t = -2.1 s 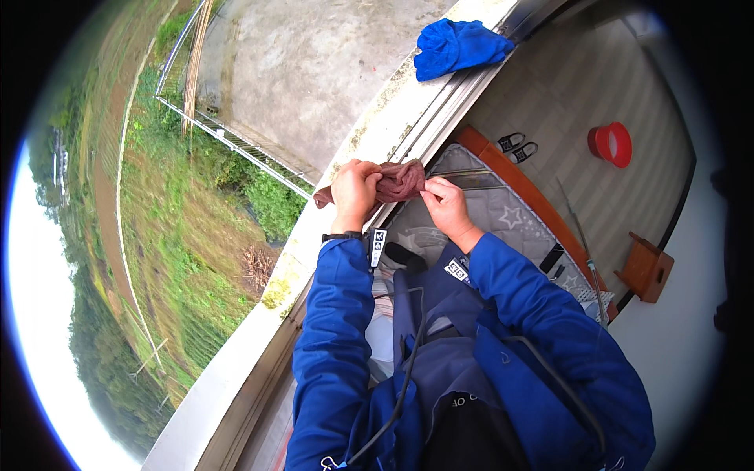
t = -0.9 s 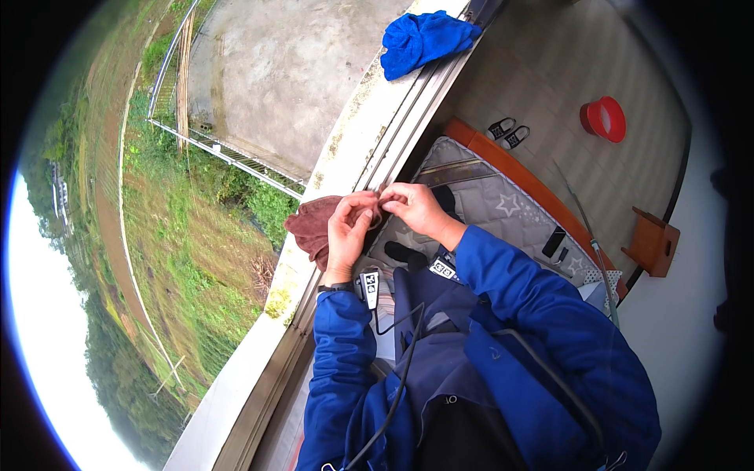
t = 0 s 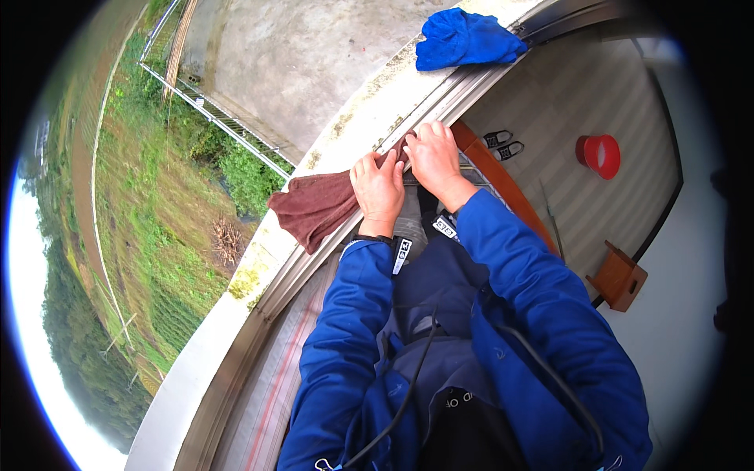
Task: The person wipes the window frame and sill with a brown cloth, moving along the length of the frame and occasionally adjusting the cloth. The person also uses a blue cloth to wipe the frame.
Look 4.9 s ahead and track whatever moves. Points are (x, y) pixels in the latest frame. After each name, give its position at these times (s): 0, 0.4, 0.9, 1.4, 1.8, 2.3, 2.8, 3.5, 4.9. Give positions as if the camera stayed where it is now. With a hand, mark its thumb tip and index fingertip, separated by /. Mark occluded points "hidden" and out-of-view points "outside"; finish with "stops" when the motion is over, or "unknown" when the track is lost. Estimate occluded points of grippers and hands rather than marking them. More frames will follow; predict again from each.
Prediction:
brown cloth: (320, 205) (318, 204) (315, 205) (300, 204) (267, 181) (243, 208) (258, 250) (271, 240) (275, 240)
left hand: (400, 165)/(393, 152) (384, 187)/(375, 173) (370, 196)/(353, 185) (298, 192)/(291, 173) (232, 182)/(235, 174) (202, 230)/(204, 204) (233, 258)/(217, 240) (314, 231)/(308, 222) (332, 217)/(332, 209)
right hand: (410, 148)/(412, 144) (400, 147)/(410, 146) (373, 169)/(388, 170) (308, 158)/(312, 176) (348, 151)/(354, 165) (289, 185)/(286, 155) (269, 235)/(272, 231) (372, 226)/(374, 229) (392, 225)/(394, 225)

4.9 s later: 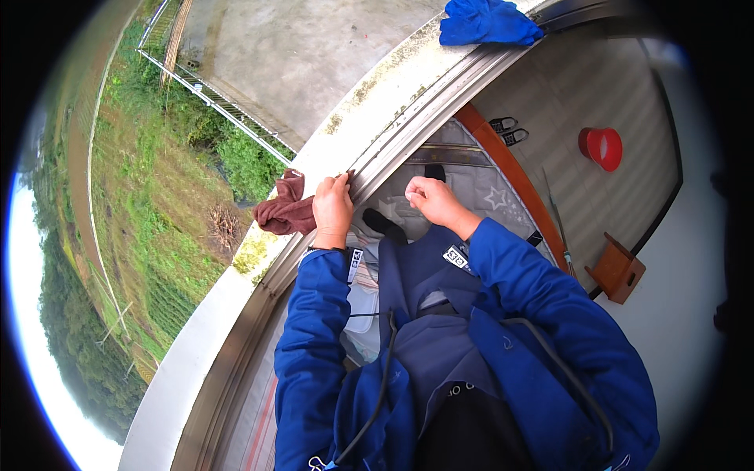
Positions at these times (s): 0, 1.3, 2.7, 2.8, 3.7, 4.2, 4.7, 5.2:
brown cloth: (286, 210) (328, 176) (516, 48) (505, 65) (498, 87) (504, 82) (495, 92) (457, 87)
left hand: (347, 187)/(347, 178) (399, 128)/(395, 126) (299, 223)/(302, 221) (297, 223)/(304, 226) (305, 216)/(305, 219) stops
right hand: (409, 196)/(411, 197) (430, 196)/(431, 196) (596, 27)/outside (523, 32)/(509, 4) (484, 60)/(481, 56) (477, 55)/(482, 50) (467, 62)/(478, 59) (440, 62)/(434, 61)

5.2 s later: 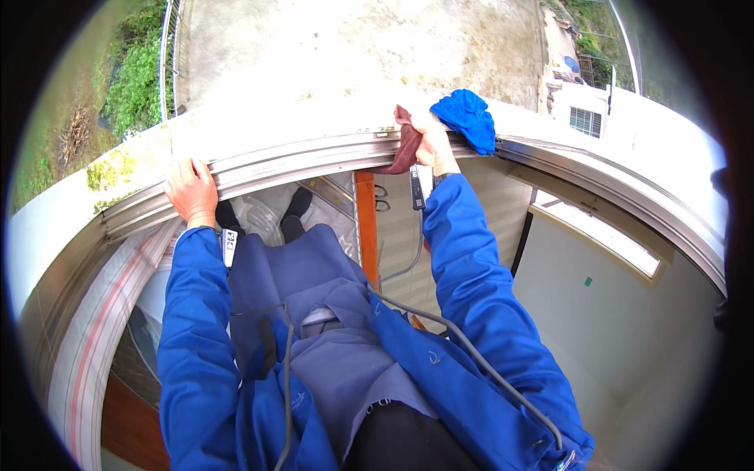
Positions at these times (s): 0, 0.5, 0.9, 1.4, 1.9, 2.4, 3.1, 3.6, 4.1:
brown cloth: (404, 145) (408, 163) (406, 165) (386, 168) (358, 157) (378, 151) (368, 167) (386, 164) (382, 149)
left hand: (196, 159)/(192, 164) (197, 160)/(193, 165) (200, 162)/(196, 165) (291, 156)/(287, 148) (339, 151)/(341, 139) (297, 113)/(289, 115) (323, 154)/(323, 143) (331, 151)/(335, 141) (309, 71)/(299, 72)
right hand: (411, 120)/(406, 115) (415, 134)/(413, 134) (422, 125)/(427, 133) (383, 133)/(382, 147) (359, 136)/(352, 142) (384, 127)/(379, 123) (377, 148)/(370, 139) (344, 147)/(347, 145) (397, 121)/(397, 114)

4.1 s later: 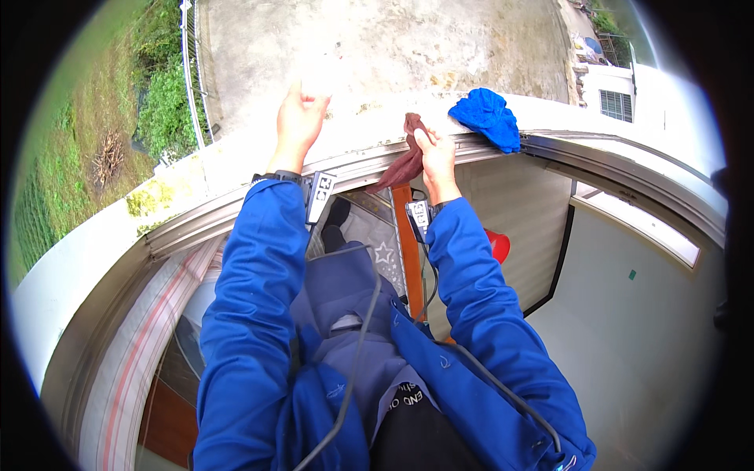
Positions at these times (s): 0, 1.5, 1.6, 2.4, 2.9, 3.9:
brown cloth: (405, 158) (378, 167) (380, 169) hidden hidden (388, 187)
left hand: (322, 93)/(313, 95) (287, 187)/(285, 176) (288, 187)/(285, 176) (228, 189)/(214, 180) (229, 190)/(217, 184) (305, 190)/(303, 180)
right hand: (416, 129)/(416, 122) (382, 149)/(380, 139) (390, 152)/(388, 143) (454, 150)/(452, 145) (436, 157)/(431, 150) (408, 176)/(408, 171)

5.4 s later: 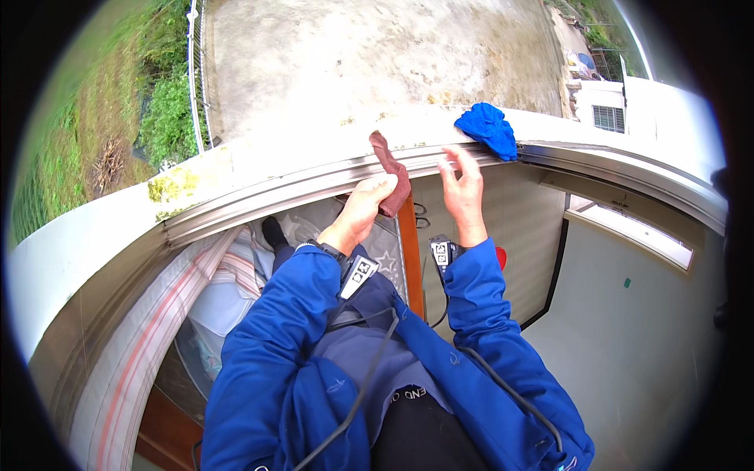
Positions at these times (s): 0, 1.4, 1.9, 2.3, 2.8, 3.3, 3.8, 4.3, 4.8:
brown cloth: (394, 179) (391, 164) (370, 165) (362, 167) (402, 158) (377, 165) (398, 161) (439, 154) (424, 156)
left hand: (391, 178)/(403, 180) (260, 213)/(263, 215) (266, 218)/(269, 219) (268, 218)/(271, 219) (275, 217)/(277, 218) (278, 223)/(280, 224) (280, 217)/(281, 218) (266, 224)/(268, 226) (272, 223)/(274, 226)
right hand: (436, 167)/(442, 151) (324, 182)/(328, 177) (314, 185)/(307, 184) (302, 189)/(298, 186) (375, 178)/(361, 170) (326, 188)/(317, 185) (368, 181)/(355, 173) (409, 171)/(400, 168) (389, 179)/(380, 172)

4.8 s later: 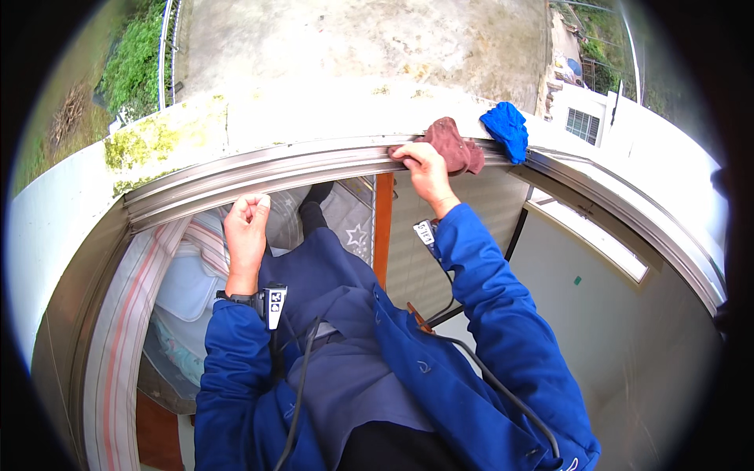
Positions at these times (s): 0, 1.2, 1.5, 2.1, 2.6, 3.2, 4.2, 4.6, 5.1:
brown cloth: (450, 147) (347, 154) (364, 152) (408, 153) (364, 153) (348, 154) (274, 159) (275, 155) (315, 149)
left hand: (265, 199)/(266, 202) (241, 205)/(242, 208) (241, 205)/(243, 208) (247, 208)/(248, 210) (249, 214)/(250, 213) (253, 208)/(254, 208) (240, 214)/(241, 215) (232, 215)/(233, 213) (244, 206)/(246, 207)
right hand: (405, 162)/(398, 153) (282, 179)/(268, 173) (310, 177)/(295, 162) (366, 155)/(354, 148) (288, 160)/(283, 152) (271, 165)/(268, 146) (199, 171)/(193, 168) (216, 187)/(194, 171) (278, 175)/(252, 156)

